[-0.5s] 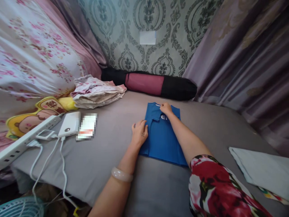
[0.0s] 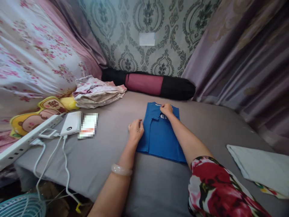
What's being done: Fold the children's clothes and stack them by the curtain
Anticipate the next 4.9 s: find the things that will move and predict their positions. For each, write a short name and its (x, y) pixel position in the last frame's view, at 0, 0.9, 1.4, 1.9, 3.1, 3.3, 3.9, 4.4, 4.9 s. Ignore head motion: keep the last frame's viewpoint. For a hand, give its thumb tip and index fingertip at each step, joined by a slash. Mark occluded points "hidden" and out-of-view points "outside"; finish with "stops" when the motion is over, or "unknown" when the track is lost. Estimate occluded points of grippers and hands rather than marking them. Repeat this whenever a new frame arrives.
left hand: (141, 123)/(142, 120) (142, 123)/(143, 121) (141, 123)/(142, 120) (140, 123)/(141, 120) (140, 123)/(141, 120) (140, 123)/(142, 120) (140, 123)/(142, 121) (143, 122)/(144, 118) (155, 130)/(151, 122)
right hand: (161, 107)/(161, 107) (145, 111)/(146, 108) (146, 107)/(150, 104) (147, 105)/(150, 102) (146, 105)/(148, 103) (148, 105)/(151, 102) (147, 111)/(151, 107) (161, 111)/(162, 108) (164, 120)/(167, 115)

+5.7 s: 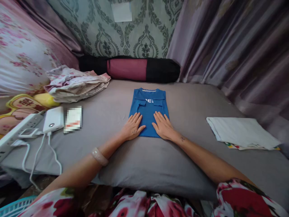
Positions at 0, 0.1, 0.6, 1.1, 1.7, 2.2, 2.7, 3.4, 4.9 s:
blue children's T-shirt: (149, 113) (149, 113) (149, 113) (149, 113) (149, 113) (150, 109) (149, 108) stops
left hand: (145, 126)/(143, 116) (146, 126)/(142, 116) (145, 138)/(146, 135) (144, 135)/(144, 131) (128, 133)/(133, 131) (131, 120)/(133, 118) (131, 118)/(132, 116) (147, 131)/(148, 122) (138, 120)/(138, 118)
right hand: (153, 123)/(153, 114) (153, 123)/(154, 114) (152, 140)/(150, 135) (169, 132)/(160, 122) (173, 134)/(163, 130) (169, 123)/(167, 121) (169, 121)/(169, 119) (152, 130)/(150, 120) (164, 124)/(160, 120)

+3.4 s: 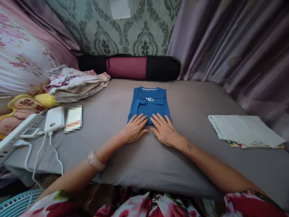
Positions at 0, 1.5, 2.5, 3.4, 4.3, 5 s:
blue children's T-shirt: (149, 107) (149, 105) (150, 108) (151, 117) (151, 110) (150, 110)
left hand: (147, 130)/(149, 121) (138, 119)/(138, 117) (127, 122)/(137, 117) (131, 114)/(131, 116) (135, 100)/(134, 102) (134, 100)/(132, 103)
right hand: (152, 128)/(150, 119) (165, 123)/(161, 118) (174, 124)/(162, 119) (171, 115)/(171, 116) (167, 100)/(168, 102) (168, 102)/(170, 103)

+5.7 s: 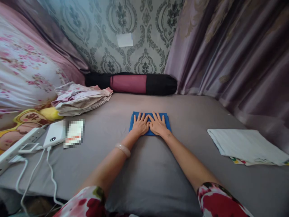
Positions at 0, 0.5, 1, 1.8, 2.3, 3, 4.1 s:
left hand: (149, 122)/(148, 116) (149, 121)/(149, 116) (150, 120)/(146, 113) (149, 120)/(139, 113) (144, 118)/(139, 113) (146, 122)/(143, 116) (150, 122)/(149, 115)
right hand: (151, 123)/(149, 116) (151, 122)/(149, 116) (151, 121)/(151, 113) (153, 119)/(161, 113) (156, 119)/(160, 114) (155, 121)/(157, 114) (151, 122)/(150, 115)

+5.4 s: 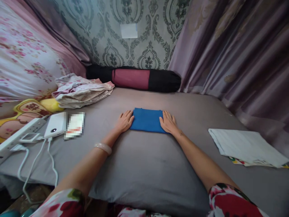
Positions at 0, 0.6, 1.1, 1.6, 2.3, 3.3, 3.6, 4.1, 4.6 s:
left hand: (133, 117)/(133, 112) (130, 116)/(130, 112) (128, 116)/(130, 112) (127, 116)/(129, 112) (126, 118)/(129, 112) (125, 118)/(128, 110) (125, 118)/(127, 111) (135, 119)/(136, 113) (137, 122)/(138, 114)
right hand: (161, 118)/(163, 112) (149, 117)/(153, 111) (146, 117)/(150, 111) (140, 116)/(144, 111) (132, 115)/(135, 109) (129, 117)/(132, 110) (128, 122)/(131, 114) (137, 115)/(138, 109) (141, 114)/(142, 109)

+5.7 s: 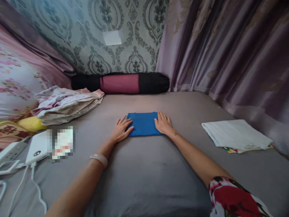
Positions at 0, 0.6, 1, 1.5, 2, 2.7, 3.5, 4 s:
blue children's T-shirt: (147, 124) (147, 124) (147, 124) (148, 122) (149, 109) (149, 123) stops
left hand: (133, 127)/(133, 121) (134, 117)/(134, 115) (134, 117)/(134, 116) (133, 112)/(135, 110) (131, 107)/(134, 104) (130, 134)/(137, 131) (149, 126)/(145, 118) (146, 118)/(145, 112)
right hand: (156, 119)/(158, 113) (156, 115)/(157, 113) (156, 117)/(159, 115) (159, 111)/(157, 108) (165, 105)/(160, 104) (168, 131)/(161, 130) (150, 123)/(149, 116) (148, 119)/(146, 113)

